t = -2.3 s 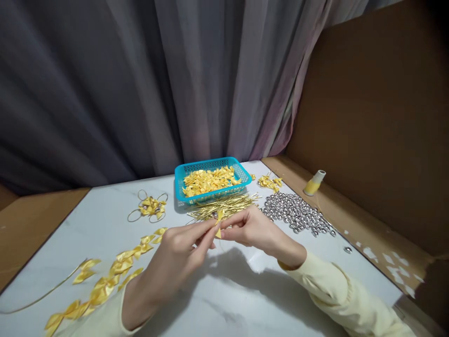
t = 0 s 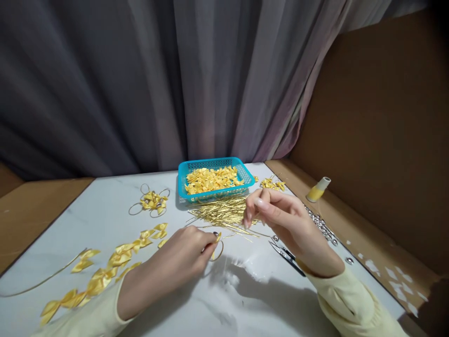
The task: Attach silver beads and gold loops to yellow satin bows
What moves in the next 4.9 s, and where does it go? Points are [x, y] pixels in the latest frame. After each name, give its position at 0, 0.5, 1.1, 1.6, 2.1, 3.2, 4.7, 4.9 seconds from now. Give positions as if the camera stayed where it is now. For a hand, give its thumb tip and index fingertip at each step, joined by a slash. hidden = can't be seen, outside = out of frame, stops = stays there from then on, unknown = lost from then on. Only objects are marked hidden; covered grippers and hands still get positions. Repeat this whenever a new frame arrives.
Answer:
yellow satin bow with silver bead and gold loop: [216, 243] [215, 248] [213, 252] [209, 259] [208, 258] [211, 224] [221, 238] [223, 241]
left hand: [214, 243]/[205, 264] [210, 248]/[200, 269] [213, 255]/[210, 270] [211, 264]/[207, 278] [209, 260]/[210, 267] [212, 225]/[215, 236] [224, 240]/[227, 252] [225, 245]/[230, 257]
right hand: [260, 201]/[264, 220] [230, 247]/[234, 237] [224, 242]/[230, 249] [225, 260]/[222, 264] [218, 256]/[223, 258] [217, 238]/[215, 249] [241, 239]/[239, 236] [238, 242]/[234, 239]

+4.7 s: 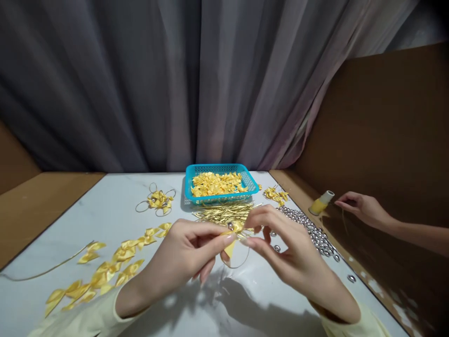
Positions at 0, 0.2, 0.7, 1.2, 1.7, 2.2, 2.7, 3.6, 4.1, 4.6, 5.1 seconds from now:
yellow satin bow with silver bead and gold loop: [233, 237] [234, 240] [235, 250] [234, 251] [234, 251] [235, 250] [234, 246] [231, 226] [225, 220] [222, 213] [212, 203]
sewing needle with pale thread: hidden hidden hidden hidden hidden hidden hidden [234, 235] [226, 240] [222, 235] [222, 231]
left hand: [235, 239]/[236, 252] [236, 244]/[239, 257] [237, 254]/[231, 275] [233, 253]/[229, 270] [232, 250]/[217, 274] [235, 254]/[228, 277] [235, 248]/[226, 273] [229, 230]/[232, 236] [225, 219]/[228, 223] [223, 211]/[226, 220] [213, 199]/[217, 203]
right hand: [252, 240]/[250, 236] [249, 243]/[246, 239] [250, 253]/[245, 257] [249, 254]/[240, 260] [247, 255]/[237, 261] [247, 256]/[237, 262] [247, 250]/[238, 253] [235, 235]/[231, 244] [226, 222]/[229, 232] [223, 232]/[221, 239] [222, 234]/[226, 238]

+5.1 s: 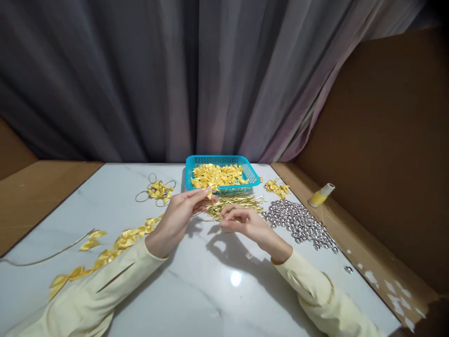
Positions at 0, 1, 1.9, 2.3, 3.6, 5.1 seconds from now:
yellow satin bow with silver bead and gold loop: [210, 194] [211, 196] [193, 181] [203, 191] [230, 235] [233, 222]
sewing needle with pale thread: [221, 222] [232, 220] [250, 249] [278, 253] [235, 232] [249, 231]
left hand: [212, 190]/[216, 194] [213, 191]/[215, 197] [196, 177]/[202, 183] [208, 186]/[211, 197] [235, 233]/[229, 256] [233, 219]/[233, 229]
right hand: [221, 225]/[225, 228] [233, 221]/[233, 227] [259, 268]/[248, 275] [283, 254]/[279, 247] [241, 238]/[237, 235] [258, 234]/[255, 254]

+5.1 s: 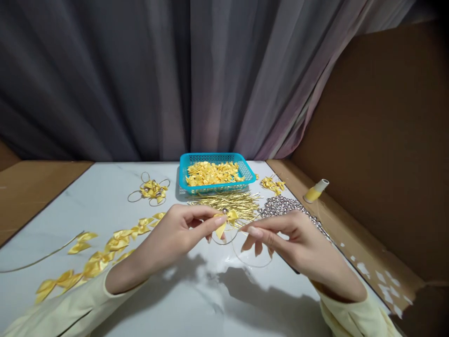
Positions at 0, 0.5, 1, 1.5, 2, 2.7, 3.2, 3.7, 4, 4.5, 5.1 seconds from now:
sewing needle with pale thread: [242, 230] [240, 230] [240, 229] [240, 228] [237, 225] [235, 226] [237, 231] [236, 234] [234, 237] stops
left hand: [226, 219]/[226, 228] [227, 218]/[226, 233] [229, 218]/[227, 235] [228, 217]/[224, 235] [226, 217]/[224, 237] [227, 219]/[228, 235] [227, 222]/[228, 238] [227, 225]/[224, 240] [226, 227]/[217, 244] [231, 229]/[229, 244] [232, 231]/[231, 251]
right hand: [251, 233]/[249, 254] [249, 241]/[268, 255] [254, 243]/[268, 254] [253, 242]/[266, 254] [247, 237]/[260, 254] [241, 235]/[256, 253] [245, 242]/[256, 261] [245, 243]/[255, 264] [245, 246]/[254, 265] [242, 242]/[251, 264] [239, 240]/[244, 261]

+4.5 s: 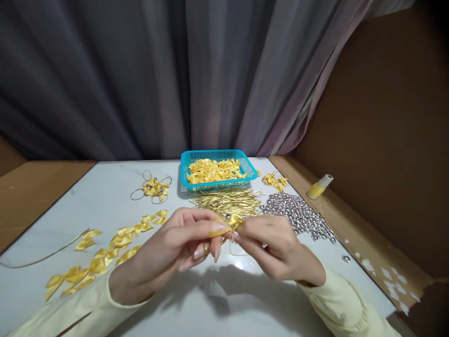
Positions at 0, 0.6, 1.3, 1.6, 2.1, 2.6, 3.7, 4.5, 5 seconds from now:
yellow satin bow with silver bead and gold loop: [230, 224] [230, 225] [213, 202] [222, 215] [227, 233] [229, 233] [229, 223] [231, 224] [232, 225]
sewing needle with pale thread: [232, 238] [233, 238] [254, 232] [261, 222] [237, 239] [237, 238] [245, 229] [246, 231] [247, 232]
left hand: [230, 227]/[228, 242] [231, 229]/[230, 249] [213, 207]/[211, 222] [219, 222]/[220, 227] [225, 238]/[226, 243] [225, 236]/[230, 242] [229, 220]/[229, 235] [231, 224]/[230, 238] [227, 232]/[231, 239]
right hand: [241, 240]/[250, 262] [238, 239]/[244, 259] [263, 240]/[263, 259] [280, 222]/[269, 233] [248, 242]/[235, 246] [251, 239]/[238, 246] [259, 244]/[278, 257] [266, 250]/[279, 260] [264, 250]/[271, 267]

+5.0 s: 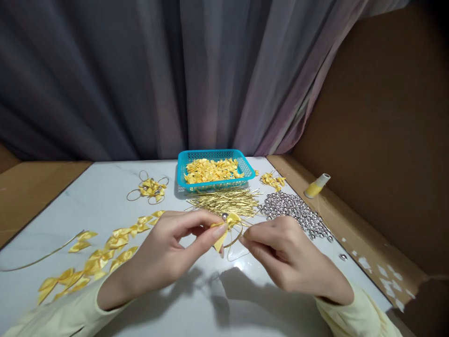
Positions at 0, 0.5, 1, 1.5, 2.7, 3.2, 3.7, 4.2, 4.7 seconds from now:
yellow satin bow with silver bead and gold loop: [227, 225] [226, 226] [230, 233] [226, 229] [228, 231] stops
sewing needle with pale thread: [241, 232] [238, 237] [237, 243] [243, 243] stops
left hand: [221, 232]/[225, 239] [214, 239]/[226, 235] [224, 234]/[227, 248] [220, 234]/[228, 243] [224, 232]/[222, 244] stops
right hand: [259, 249]/[265, 266] [244, 243]/[262, 268] [245, 249]/[276, 267] [246, 251]/[274, 273] [249, 251]/[282, 268] stops

